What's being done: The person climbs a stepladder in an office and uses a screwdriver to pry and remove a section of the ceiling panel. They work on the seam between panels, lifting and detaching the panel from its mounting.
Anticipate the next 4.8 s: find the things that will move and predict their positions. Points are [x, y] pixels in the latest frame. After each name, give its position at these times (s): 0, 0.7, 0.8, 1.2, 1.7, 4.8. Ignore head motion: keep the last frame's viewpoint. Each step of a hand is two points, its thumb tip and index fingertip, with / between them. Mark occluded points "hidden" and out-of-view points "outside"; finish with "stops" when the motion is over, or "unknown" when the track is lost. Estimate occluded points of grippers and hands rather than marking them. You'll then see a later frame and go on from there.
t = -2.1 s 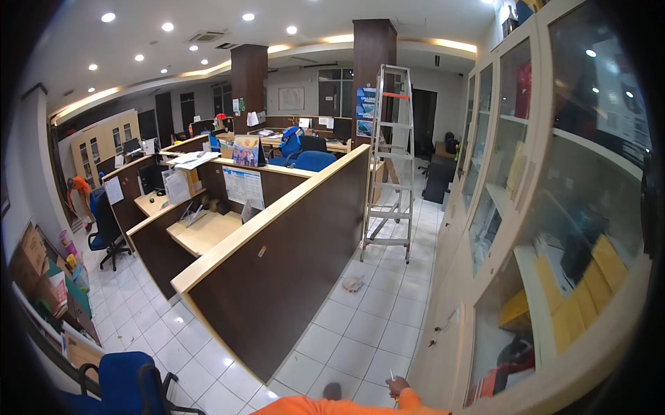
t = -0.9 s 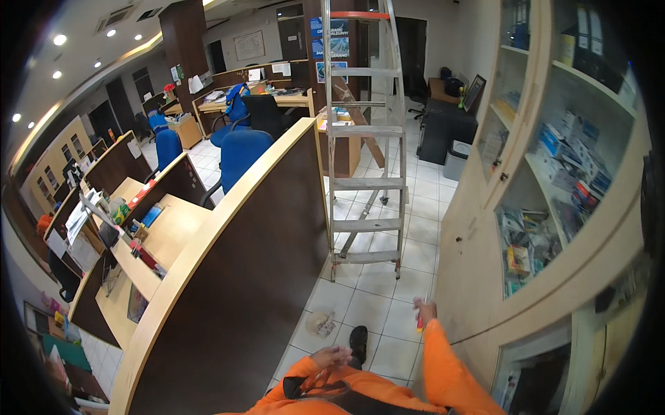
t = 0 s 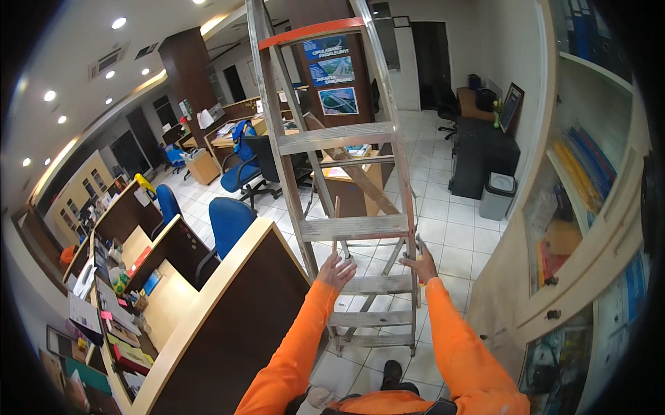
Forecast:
red and yellow screwdriver: [419, 252] hidden hidden hidden [487, 228] hidden
aluminium stepladder with orange step: [351, 192] [351, 156] [357, 153] [353, 150] [380, 145] [380, 145]
left hand: [335, 251]/[341, 256] [340, 248]/[346, 247] [342, 249]/[349, 248] [339, 248]/[345, 249] [279, 180]/[284, 177] [283, 47]/[282, 45]
right hand: [402, 261]/[416, 239] [412, 281]/[420, 268] [409, 279]/[415, 269] [404, 288]/[413, 275] [465, 219]/[466, 211] unknown

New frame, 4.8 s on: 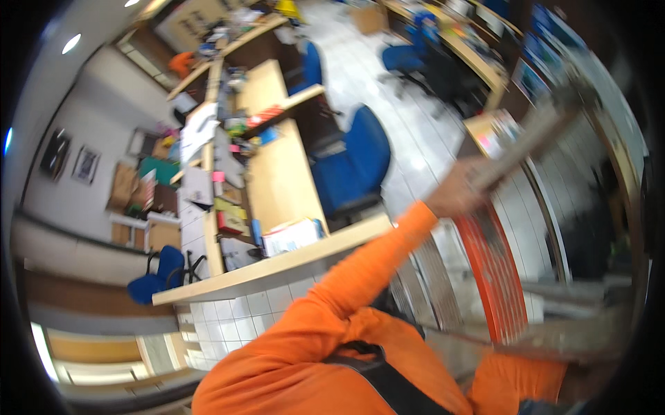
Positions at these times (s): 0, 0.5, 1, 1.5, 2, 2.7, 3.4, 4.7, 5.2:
left hand: [489, 197]/[498, 172] [501, 186]/[506, 155] [500, 205]/[503, 175] [523, 136]/[525, 113] [540, 119]/[540, 102] [542, 92]/[540, 84] [549, 86]/[543, 84] [547, 158]/[528, 144] [527, 144]/[514, 128]

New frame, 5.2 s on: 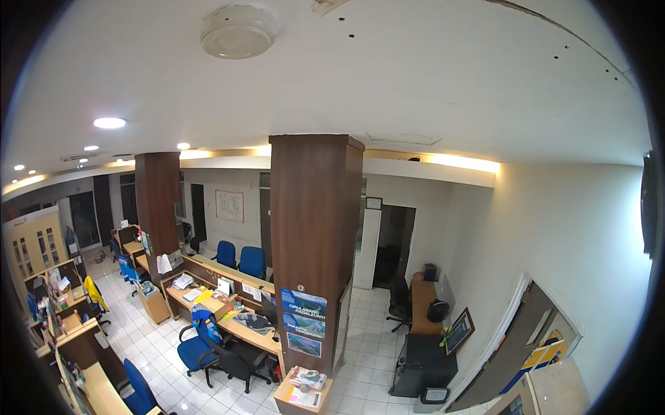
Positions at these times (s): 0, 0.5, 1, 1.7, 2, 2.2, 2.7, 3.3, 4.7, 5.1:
red and yellow screwdriver: hidden hidden hidden [491, 372] [595, 217] [608, 149] [604, 129] [594, 119] [577, 117] [591, 119]
left hand: outside outside outside/[325, 412] [339, 390]/[340, 381] [416, 293]/[423, 275] [540, 156]/[537, 138] [580, 67]/[562, 68] [498, 37]/outside [504, 61]/outside unknown
right hand: outside outside outside [494, 363]/[501, 355] [588, 216]/[598, 190] [603, 148]/[604, 127] [601, 124]/[600, 113] [581, 93]/[589, 110] [582, 94]/[576, 105] [594, 108]/[592, 106]

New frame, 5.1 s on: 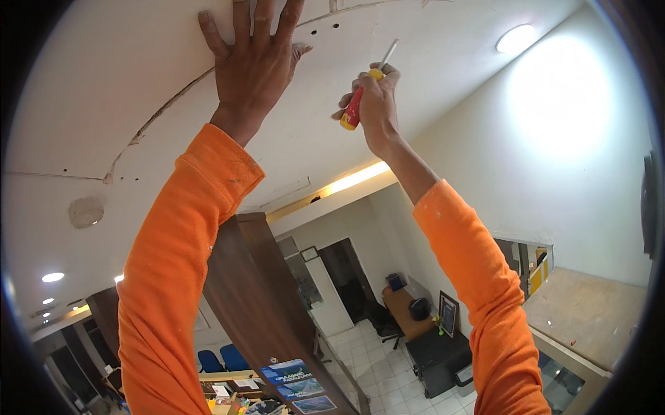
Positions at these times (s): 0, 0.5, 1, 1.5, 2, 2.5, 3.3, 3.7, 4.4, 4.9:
red and yellow screwdriver: [369, 83] [353, 74] [362, 71] [383, 64] [377, 58] [378, 62] [375, 69] [370, 59] [377, 63] [368, 61]
left hand: [302, 55]/outside [305, 44]/outside [306, 42]/outside [307, 43]/outside [309, 45]/outside [307, 45]/outside [305, 41]/outside [305, 38]/outside [308, 44]/outside [300, 51]/outside
right hand: [361, 72]/[368, 70] [342, 82]/[351, 61] [357, 78]/[357, 47] [376, 50]/[363, 59] [388, 56]/[385, 58] [379, 70]/[388, 71] [380, 73]/[372, 89] [378, 62]/[374, 78] [389, 56]/[372, 70] [373, 72]/[373, 68]

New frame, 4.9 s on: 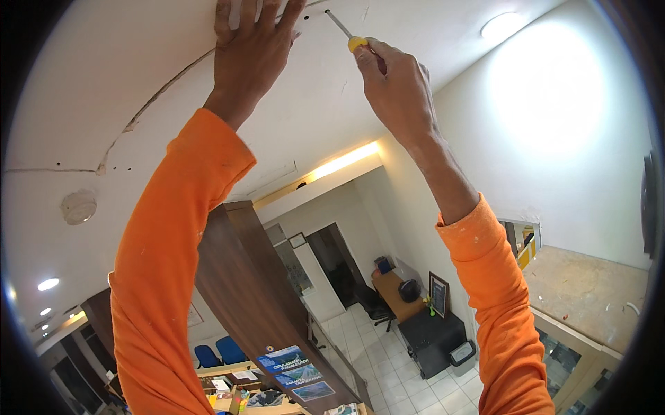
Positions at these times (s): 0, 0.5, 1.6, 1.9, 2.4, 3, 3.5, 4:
left hand: [292, 37]/outside [272, 42]/outside [257, 25]/[304, 12] [259, 25]/[307, 12] [255, 27]/[300, 13] stops
right hand: [365, 56]/[364, 52] [370, 60]/[368, 49] [364, 49]/[369, 60] [374, 45]/[361, 61] [374, 41]/[351, 53] [374, 38]/[356, 51] [356, 47]/[364, 62] [373, 44]/[364, 55]

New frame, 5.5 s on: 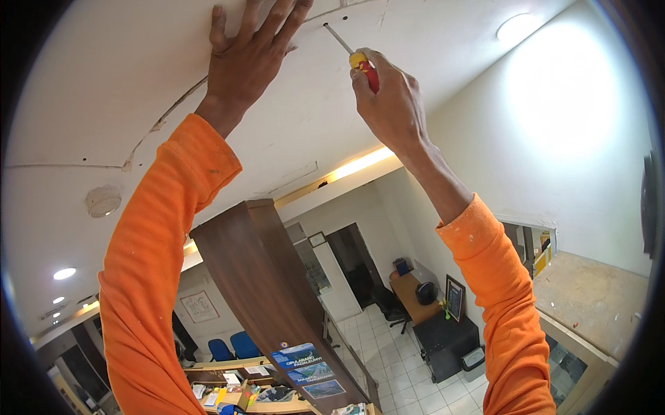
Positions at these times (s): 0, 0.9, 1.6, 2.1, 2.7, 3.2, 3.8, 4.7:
red and yellow screwdriver: [361, 63] [365, 62] [378, 66] [393, 71] [390, 46] [373, 59] [373, 56] [381, 60]
left hand: [287, 48]/[309, 1] [290, 47]/outside [286, 47]/outside [332, 16]/outside [343, 15]/outside unknown
right hand: [360, 71]/[362, 56] [361, 51]/[364, 64] [375, 63]/[368, 76] [389, 69]/[385, 71] [384, 46]/[383, 44] [371, 61]/[371, 54] [371, 63]/[372, 52] [385, 52]/[378, 63]

